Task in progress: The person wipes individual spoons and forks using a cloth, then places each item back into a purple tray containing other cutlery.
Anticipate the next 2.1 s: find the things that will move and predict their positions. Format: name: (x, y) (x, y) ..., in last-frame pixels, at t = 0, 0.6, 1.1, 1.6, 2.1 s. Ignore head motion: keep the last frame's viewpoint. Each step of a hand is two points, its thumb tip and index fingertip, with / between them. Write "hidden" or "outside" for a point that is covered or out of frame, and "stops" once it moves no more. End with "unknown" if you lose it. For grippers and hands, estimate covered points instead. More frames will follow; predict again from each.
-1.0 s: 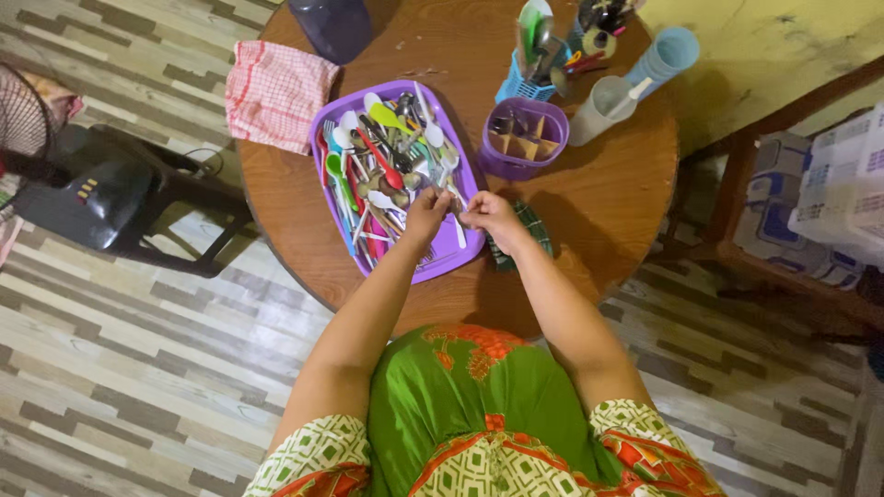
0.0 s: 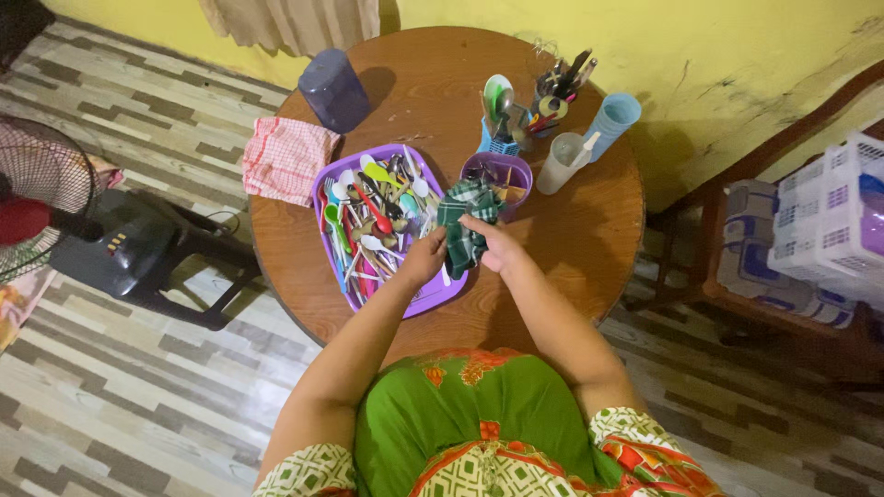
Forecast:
dark green checked cloth: (466, 221) (505, 203) (478, 218) (471, 245) (458, 240)
small spoon: hidden (471, 219) (454, 215) (435, 210) (414, 206)
left hand: (447, 241)/(448, 238) (462, 229)/(463, 230) (460, 223)/(462, 232) (456, 224)/(452, 210) (429, 193)/(425, 189)
right hand: (466, 221)/(464, 216) (501, 189)/(507, 180) (479, 199)/(475, 192) (456, 238)/(464, 225) (450, 242)/(460, 227)

